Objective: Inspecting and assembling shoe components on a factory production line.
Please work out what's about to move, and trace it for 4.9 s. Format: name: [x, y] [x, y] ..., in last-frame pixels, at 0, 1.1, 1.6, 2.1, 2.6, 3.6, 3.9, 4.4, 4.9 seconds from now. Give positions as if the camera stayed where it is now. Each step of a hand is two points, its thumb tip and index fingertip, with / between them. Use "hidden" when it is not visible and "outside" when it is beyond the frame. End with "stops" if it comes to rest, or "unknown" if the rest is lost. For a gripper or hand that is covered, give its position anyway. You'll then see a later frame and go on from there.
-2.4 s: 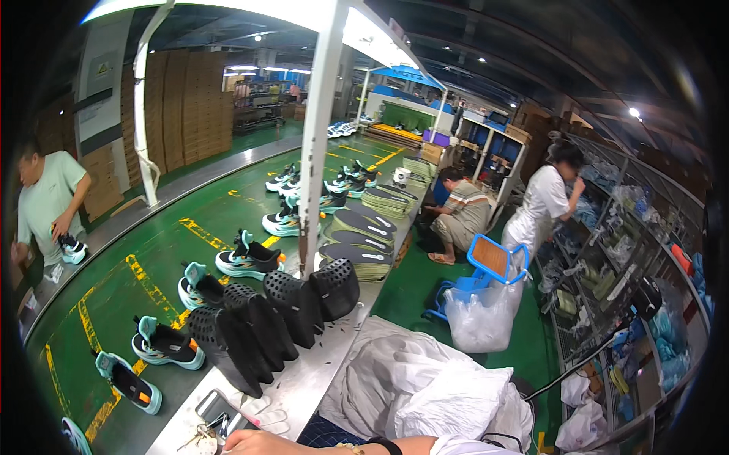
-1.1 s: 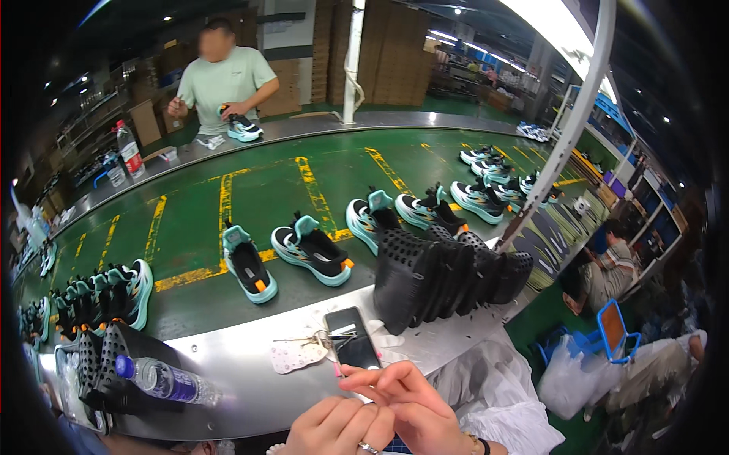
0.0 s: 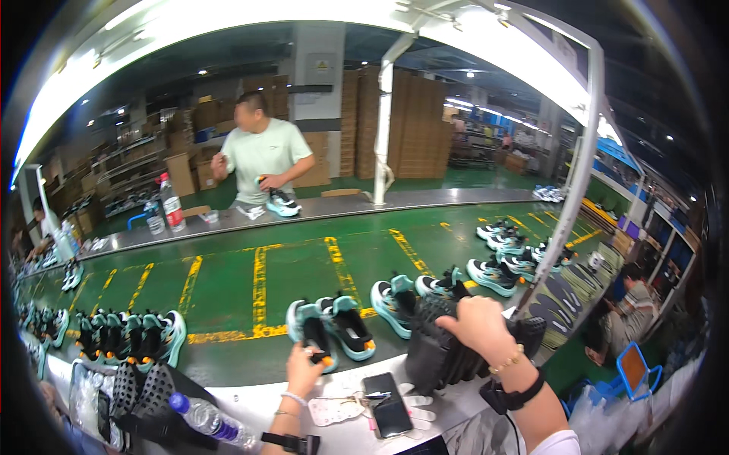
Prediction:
black and mint sneaker: [347, 326] [347, 326] [347, 326] [347, 326] [340, 316] [332, 322] stops
black and mint sneaker: [395, 305] [395, 305] [395, 305] [395, 305] [395, 305] [395, 305] [395, 305] [369, 323] [361, 321]
black perforated insole: [439, 318] [326, 333] hidden hidden hidden hidden hidden hidden hidden
black perforated insole: hidden hidden [475, 314] [487, 292] [346, 329] hidden hidden hidden hidden
black perforated insole: hidden hidden hidden hidden hidden hidden [455, 321] [441, 294] [366, 331]
left hand: [326, 362]/[317, 353] [338, 364]/[329, 350] [317, 356]/[302, 335] [339, 359]/[335, 344] [350, 360]/[342, 341] [323, 354]/[308, 338] [358, 336]/[353, 326] [374, 347]/[369, 339] [376, 350]/[368, 340]
right hand: [436, 318]/[466, 316] [318, 340]/[324, 332] [477, 320]/[490, 301] [487, 311]/[506, 295] [340, 327]/[351, 322] [396, 350]/[398, 339] [460, 319]/[475, 320] [442, 306]/[468, 303] [360, 319]/[373, 317]

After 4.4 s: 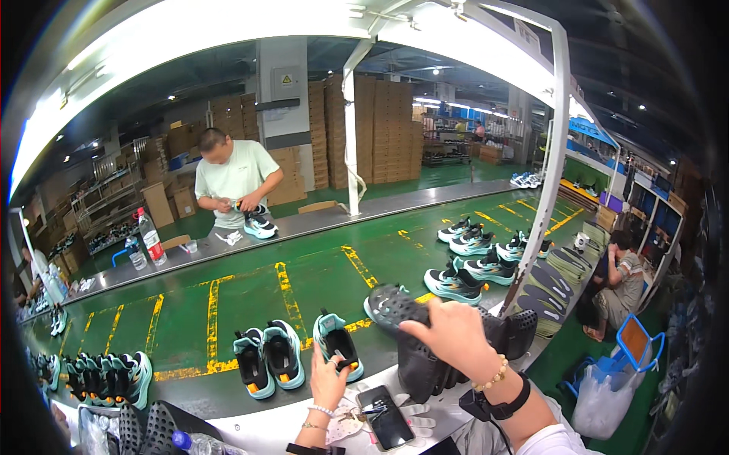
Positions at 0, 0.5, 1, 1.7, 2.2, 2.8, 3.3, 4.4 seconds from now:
black and mint sneaker: [337, 345] [329, 343] [324, 339] [315, 345] [315, 345] [315, 345] [315, 345] [300, 354]
black and mint sneaker: [377, 303] [377, 303] [377, 303] [377, 303] [391, 312] [356, 342] [344, 335] [330, 346]
black perforated insole: [401, 313] [337, 352] hidden hidden hidden hidden hidden hidden
black perforated insole: hidden hidden hidden hidden [465, 321] [366, 335] hidden hidden
left hand: [347, 368]/[341, 360] [350, 371]/[341, 361] [342, 378]/[332, 364] [327, 354]/[335, 358] [400, 344]/[400, 329] [362, 368]/[355, 355] [355, 373]/[346, 370] [307, 353]/[286, 348]
right hand: [402, 326]/[434, 318] [329, 340]/[344, 337] [326, 341]/[327, 345] [446, 334]/[448, 321] [464, 336]/[480, 315] [376, 342]/[386, 331] [344, 341]/[345, 342] [426, 411]/[417, 417]

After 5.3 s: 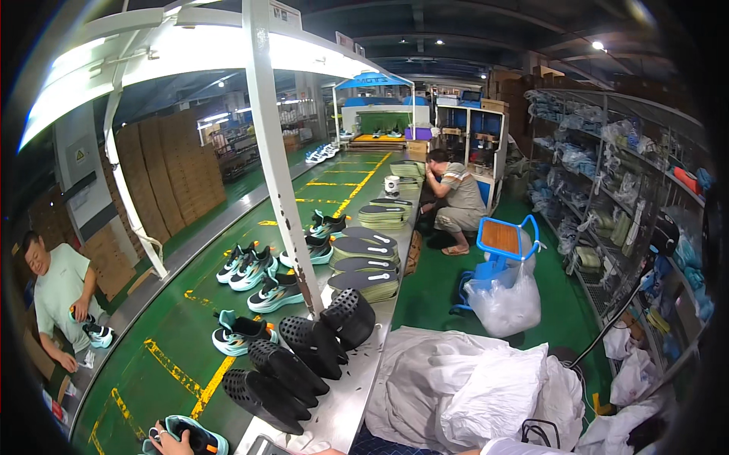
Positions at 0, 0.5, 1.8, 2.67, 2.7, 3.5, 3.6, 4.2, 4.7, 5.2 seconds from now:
black and mint sneaker: [171, 454] [160, 454] outside stops
left hand: [185, 436]/[156, 422] [177, 429]/[161, 420] outside outside outside [290, 434]/[292, 433] [290, 426]/[285, 426] [334, 442]/[326, 446] outside [342, 441]/[330, 441]
right hand: outside [301, 454]/[284, 440] outside/[249, 449] [287, 449]/[259, 396] [288, 449]/[259, 395] [286, 418]/[264, 378] [293, 400]/[267, 373] [324, 404]/[282, 382] [343, 416]/[297, 397] [334, 420]/[316, 412]

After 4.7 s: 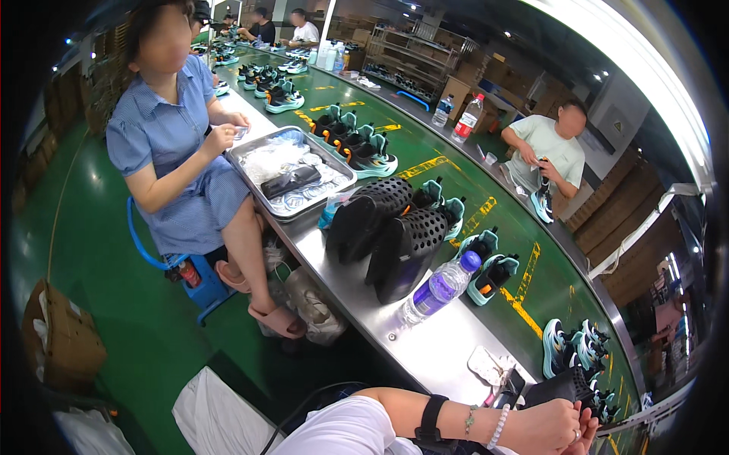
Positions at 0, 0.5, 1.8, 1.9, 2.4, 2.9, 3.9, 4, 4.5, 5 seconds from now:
black and mint sneaker: [555, 347] [555, 347] [539, 337] [539, 336] [533, 326] [548, 331] hidden hidden [531, 315] [528, 311]
black and mint sneaker: [578, 375] [578, 375] [578, 375] [578, 375] [578, 375] [578, 375] [571, 370] [569, 366] [538, 337] [532, 333]
black perforated insole: hidden hidden hidden hidden hidden hidden [580, 404] [580, 403] [613, 376] [538, 328]
left hand: [567, 447]/[558, 440] [539, 439]/[545, 432] [525, 359]/[525, 349] [527, 359]/[526, 351] [516, 352]/[516, 345] [538, 350]/[552, 338] [551, 370]/[564, 370] [554, 370]/[560, 368] [530, 329]/[531, 327] [517, 348]/[524, 339]
right hand: [578, 443]/[591, 417] [553, 435]/[560, 424] [558, 346]/[564, 352] [548, 338]/[554, 343] [529, 324]/[524, 326] [576, 380]/[582, 377] [570, 405]/[577, 414] [570, 405]/[577, 413] [605, 391]/[613, 391] [537, 330]/[543, 332]

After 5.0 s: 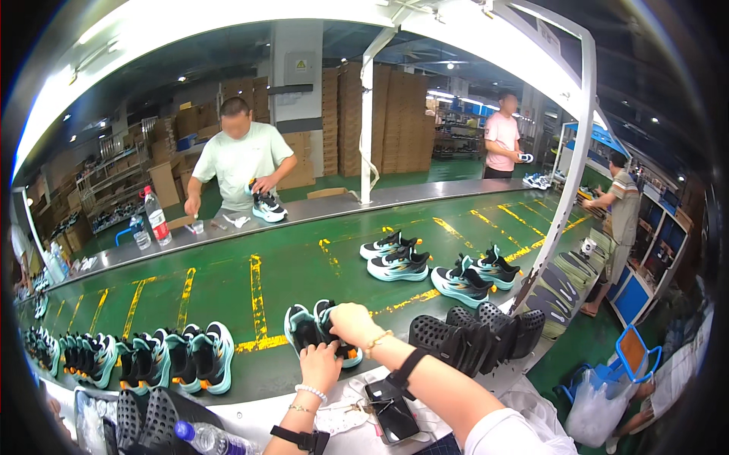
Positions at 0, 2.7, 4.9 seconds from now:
black and mint sneaker: [336, 332] hidden [345, 309]
left hand: [340, 359]/[336, 345] [323, 379]/[309, 372] [196, 387]/[214, 386]
right hand: [332, 331]/[341, 324] [402, 286]/[393, 280] unknown

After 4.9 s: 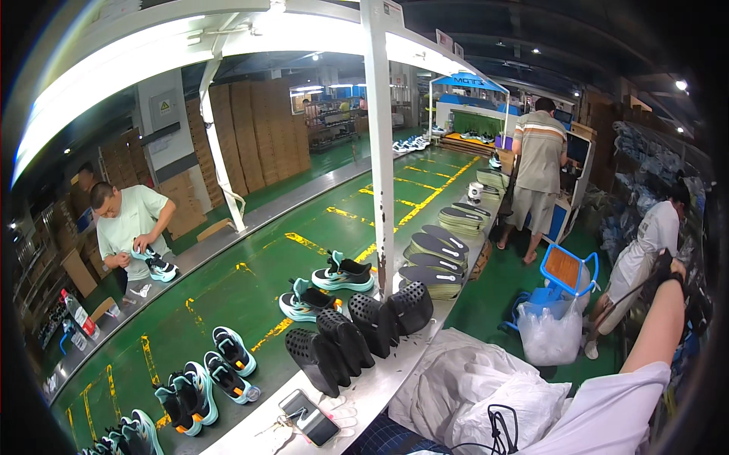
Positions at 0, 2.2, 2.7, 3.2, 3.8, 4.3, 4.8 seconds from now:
black and mint sneaker: [230, 379] [230, 379] [230, 379] [230, 379] [201, 397] [195, 385] [195, 385]
black and mint sneaker: [343, 274] [343, 274] [343, 274] [343, 274] [343, 274] [343, 274] [327, 299]

